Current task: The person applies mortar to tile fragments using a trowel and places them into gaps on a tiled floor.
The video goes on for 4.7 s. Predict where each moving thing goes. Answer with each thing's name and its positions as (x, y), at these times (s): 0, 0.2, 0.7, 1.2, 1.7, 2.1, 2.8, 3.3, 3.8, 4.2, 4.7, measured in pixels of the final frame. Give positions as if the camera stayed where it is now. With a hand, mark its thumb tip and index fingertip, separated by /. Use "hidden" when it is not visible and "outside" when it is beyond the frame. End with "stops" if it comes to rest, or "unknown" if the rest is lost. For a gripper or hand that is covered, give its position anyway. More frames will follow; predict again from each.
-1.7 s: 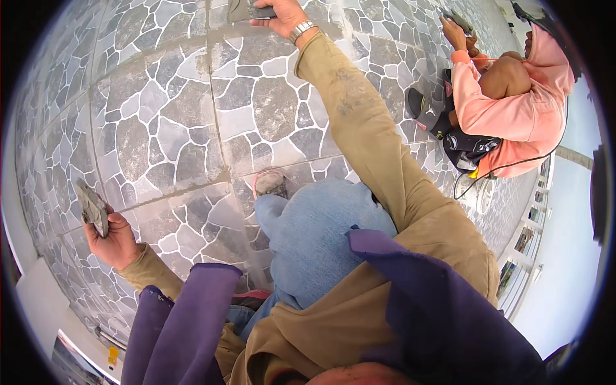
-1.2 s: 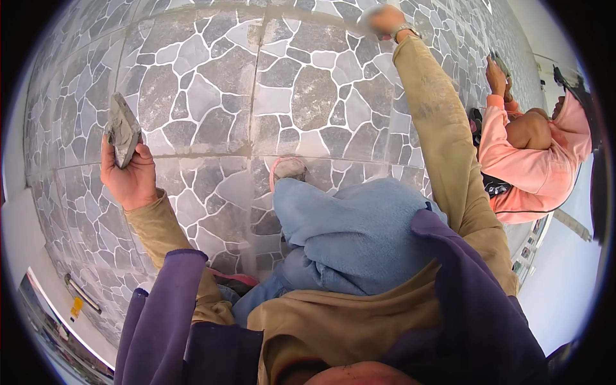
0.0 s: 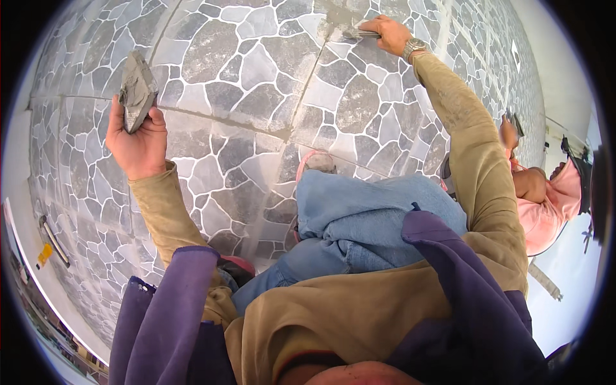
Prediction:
mortar-covered scraper blade: (137, 91) (162, 83) (173, 75) (181, 66) (201, 72) (248, 90) (221, 63) (203, 65) (179, 73) (185, 70) (175, 69)
dark flat grout scraper: (360, 34) (358, 13) (363, 19) (354, 9) (325, 63) (319, 70) (352, 33) (341, 43) (358, 27) (317, 83) (339, 101)
left hand: (116, 104)/(128, 84) (138, 94)/(152, 78) (147, 84)/(163, 68) (156, 75)/(171, 60) (166, 74)/(185, 64) (224, 73)/(240, 75) (194, 57)/(210, 54) (174, 66)/(189, 63) (153, 77)/(167, 70) (160, 71)/(174, 64) (149, 74)/(164, 65)
right hand: (381, 35)/(358, 23) (368, 22)/(363, 9) (373, 28)/(364, 19) (364, 20)/(357, 9) (341, 75)/(327, 60) (339, 82)/(317, 59) (352, 37)/(341, 28) (361, 64)/(338, 46) (362, 34)/(356, 21) (334, 90)/(315, 77) (362, 106)/(337, 96)

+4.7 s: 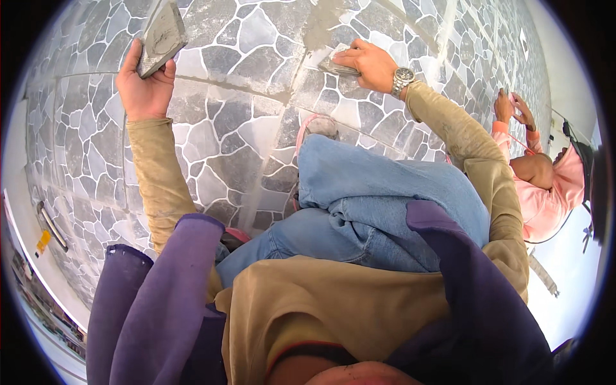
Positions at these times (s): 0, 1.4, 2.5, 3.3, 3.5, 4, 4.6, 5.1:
mortar-covered scraper blade: (162, 38) (172, 40) (259, 51) (245, 31) (250, 28) (285, 55) (239, 53) (205, 43)
dark flat grout scraper: (337, 64) (319, 82) (301, 43) (337, 29) (329, 32) (348, 13) (376, 3) outside
left hand: (135, 46)/(150, 35) (144, 43)/(159, 35) (232, 44)/(258, 38) (214, 29)/(227, 16) (230, 28)/(235, 14) (262, 45)/(277, 37) (207, 45)/(232, 35) (172, 50)/(193, 37)
right hand: (361, 70)/(335, 60) (342, 96)/(319, 83) (322, 56)/(295, 36) (361, 15)/(348, 22) (353, 16)/(341, 24) (367, 6)/(361, 8) outside outside

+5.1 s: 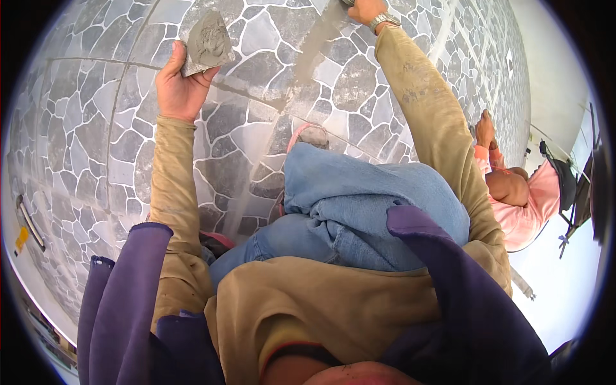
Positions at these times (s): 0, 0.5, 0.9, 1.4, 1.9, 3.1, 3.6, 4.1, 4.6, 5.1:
mortar-covered scraper blade: (207, 43) (210, 29) (183, 50) (185, 42) (170, 44) (128, 100) (169, 82) (208, 57) (182, 71) (179, 72)
dark flat grout scraper: (346, 3) (296, 79) outside outside hidden outside (322, 6) (261, 49) outside outside
left hand: (172, 47)/(196, 36) (176, 31)/(202, 18) (151, 59)/(174, 41) (150, 50)/(174, 29) (136, 59)/(158, 34) (101, 119)/(111, 90) (134, 98)/(154, 76) (189, 53)/(200, 49) (154, 78)/(169, 68) (150, 79)/(167, 67)
right hand: (339, 1)/outside (313, 84)/(302, 72) outside outside outside (359, 0)/outside outside (296, 56)/(254, 58) outside outside

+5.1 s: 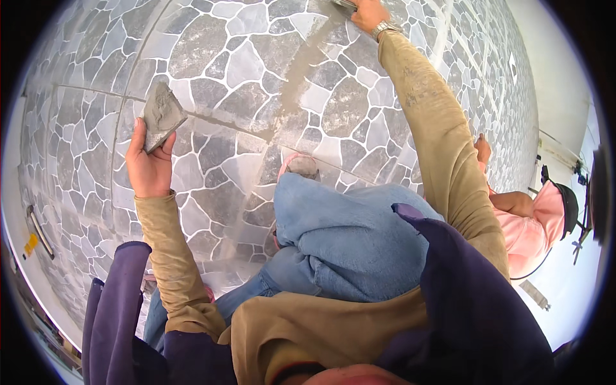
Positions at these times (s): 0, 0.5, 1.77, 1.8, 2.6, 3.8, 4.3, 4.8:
mortar-covered scraper blade: (162, 116) (146, 118) (124, 135) (125, 135) (112, 117) (32, 262) (56, 292) (75, 317)
dark flat grout scraper: (344, 5) (335, 6) (331, 23) (334, 24) hidden hidden (184, 24) hidden
left hand: (137, 124)/(151, 111) (121, 129)/(134, 115) (105, 147)/(115, 131) (105, 147)/(116, 131) (91, 133)/(102, 118) (33, 259)/(28, 236) (58, 308)/(49, 294) (77, 331)/(65, 317)
right hand: (346, 8)/(345, 2) (351, 16)/(337, 1) (344, 22)/(332, 17) (350, 27)/(338, 21) (323, 42)/(319, 34) unknown

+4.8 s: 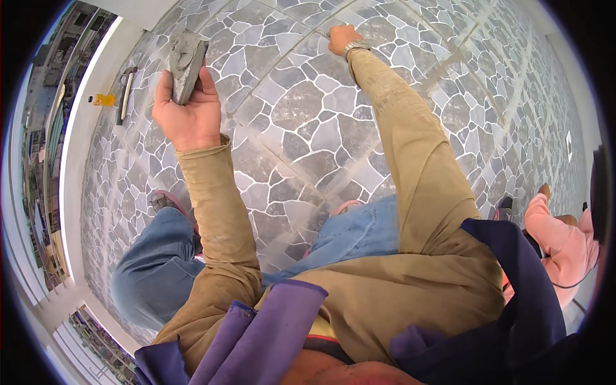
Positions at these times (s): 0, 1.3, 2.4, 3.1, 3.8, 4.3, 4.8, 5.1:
mortar-covered scraper blade: (187, 65) (155, 43) (245, 56) (217, 61) (188, 65) (176, 53) (185, 48) (184, 33)
dark flat grout scraper: hidden hidden (383, 45) (340, 35) (368, 51) (329, 22) hidden hidden
left hand: (165, 79)/(177, 54) (144, 54)/(153, 40) (221, 59)/(239, 48) (198, 69)/(216, 51) (176, 70)/(189, 48) (157, 62)/(182, 34) (151, 65)/(200, 22) (149, 50)/(210, 3)
right hand: (331, 42)/(335, 38) (456, 159)/(449, 119) (378, 44)/(385, 37) (340, 39)/(344, 29) (360, 50)/(366, 42) (349, 48)/(359, 40) (336, 52)/(348, 41) (310, 40)/(321, 27)

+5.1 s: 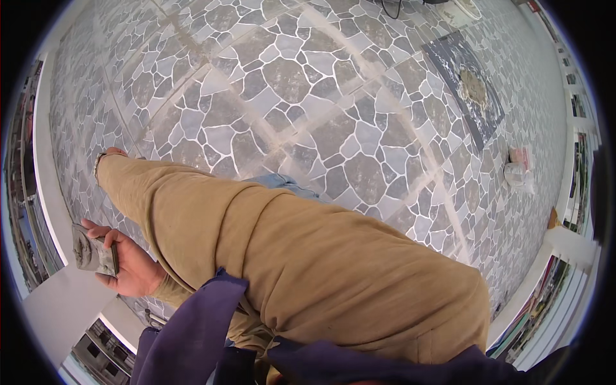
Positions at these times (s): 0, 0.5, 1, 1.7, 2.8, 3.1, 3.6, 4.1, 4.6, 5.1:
mortar-covered scraper blade: (95, 250) (64, 251) (76, 259) (118, 126) (154, 125) (208, 102) (247, 86) (260, 99) (259, 92) (242, 103)
dark flat grout scraper: hidden hidden hidden hidden hidden (251, 103) (286, 83) (298, 36) (280, 64) (283, 52)
left hand: (97, 276)/(82, 229) (64, 275)/(54, 225) (75, 273)/(67, 238) (107, 145)/(109, 107) (136, 141)/(152, 111) (184, 117)/(203, 90) (242, 113)/(244, 75) (231, 99)/(259, 90) (236, 87)/(267, 78) (216, 92)/(241, 91)
right hand: (128, 160)/(122, 151) (198, 51)/(195, 42) (242, 21)/(241, 14) (168, 97)/(167, 90) (201, 53)/(199, 36) (252, 90)/(254, 97) (288, 65)/(279, 73) (318, 23)/(303, 30) (302, 72)/(268, 58) (306, 48)/(273, 49)

